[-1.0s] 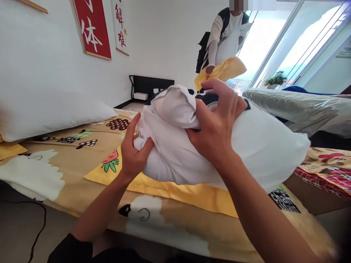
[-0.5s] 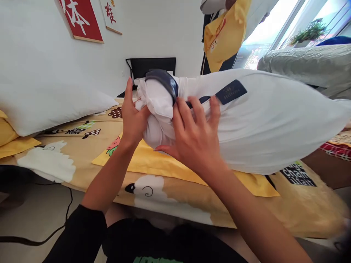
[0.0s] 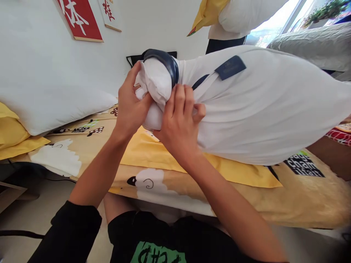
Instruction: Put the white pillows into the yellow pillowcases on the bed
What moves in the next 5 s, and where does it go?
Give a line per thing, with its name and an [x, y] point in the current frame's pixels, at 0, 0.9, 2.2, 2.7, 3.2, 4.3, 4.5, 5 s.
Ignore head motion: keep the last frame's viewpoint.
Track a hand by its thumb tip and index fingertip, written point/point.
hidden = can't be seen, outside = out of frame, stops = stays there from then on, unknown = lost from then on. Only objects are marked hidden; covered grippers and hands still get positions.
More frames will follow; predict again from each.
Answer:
white pillow with navy trim: [247, 108] [241, 90] hidden hidden [202, 123] [212, 129] [216, 127] [202, 128]
yellow pillowcase with carrot print: [175, 162] [175, 162] [175, 162] [176, 143] [159, 153] [153, 152] [149, 152] [148, 160]
left hand: [161, 86]/[149, 60] [155, 116]/[145, 124] [187, 67]/[191, 88] [159, 139]/[161, 140] [158, 144]/[147, 143] [158, 112]/[158, 113] [156, 119]/[157, 119] [152, 127]/[155, 127]
right hand: [161, 113]/[165, 85] [242, 44]/[255, 6] unknown

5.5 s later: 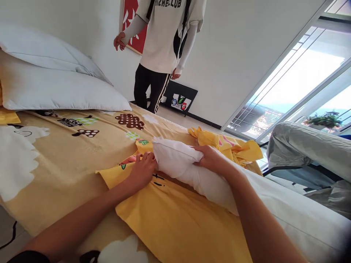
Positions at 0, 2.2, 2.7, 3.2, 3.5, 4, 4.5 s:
white pillow with navy trim: [258, 201] hidden [264, 220] [232, 206] [254, 219] outside [271, 244]
yellow pillowcase with carrot print: [173, 212] [162, 180] [152, 189] [141, 183] [137, 204] [129, 203] [143, 166]
left hand: [146, 168]/[153, 167] [237, 199]/[216, 199] [209, 220]/[195, 220] [178, 243]/[173, 239] [179, 150]/[181, 141] [208, 132]/[208, 132] [193, 158]/[195, 158]

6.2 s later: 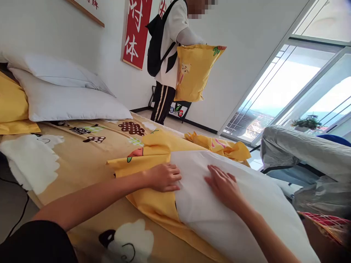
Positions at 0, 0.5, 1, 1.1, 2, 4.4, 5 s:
white pillow with navy trim: [236, 208] [227, 193] [232, 202] [234, 202] [222, 190] [213, 184] [220, 193]
yellow pillowcase with carrot print: [154, 172] [154, 175] [159, 181] [158, 182] [161, 174] [146, 183] [144, 188]
left hand: [180, 184]/[177, 178] [179, 229]/[174, 217] [204, 230]/[203, 231] [191, 230]/[191, 231] [160, 193]/[159, 193] [128, 155]/[122, 160] [129, 152]/[123, 158]
right hand: [207, 177]/[208, 166] [212, 211]/[199, 198] [199, 196]/[192, 194] [198, 201]/[191, 196] [193, 184]/[175, 170] [211, 184]/[210, 182] [175, 185]/[171, 174]

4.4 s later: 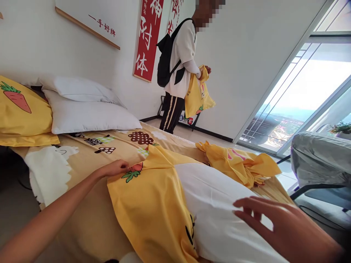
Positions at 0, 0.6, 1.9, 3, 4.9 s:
white pillow with navy trim: [236, 212] [246, 224] [254, 230] [249, 224] [241, 225]
yellow pillowcase with carrot print: [154, 201] [151, 207] [158, 198] [162, 201] hidden
left hand: [135, 169]/[129, 173] [137, 165]/[130, 170] [151, 217]/[151, 217] [134, 228]/[139, 217] unknown
right hand: [234, 213]/[232, 209] [187, 207]/[182, 193] [193, 213]/[188, 217] [215, 190]/[209, 191] [176, 212]/[180, 216]

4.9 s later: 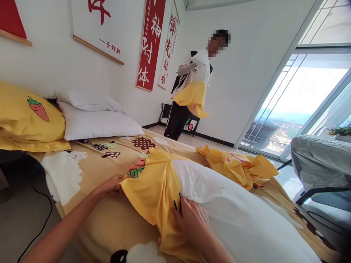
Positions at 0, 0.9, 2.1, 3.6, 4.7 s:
white pillow with navy trim: [236, 216] [235, 209] [231, 225] outside outside
yellow pillowcase with carrot print: hidden [161, 199] [146, 190] [161, 161] [157, 172]
right hand: [178, 207]/[182, 211] [202, 216]/[201, 210] [175, 212]/[173, 217] [241, 206]/[252, 236] [203, 167]/[209, 174]

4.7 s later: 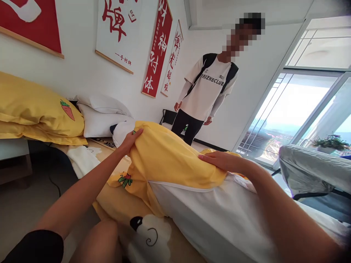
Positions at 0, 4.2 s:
white pillow with navy trim: [230, 216] [204, 182]
yellow pillowcase with carrot print: [167, 161] [177, 153]
right hand: [199, 154]/[203, 161] [226, 158]/[225, 159]

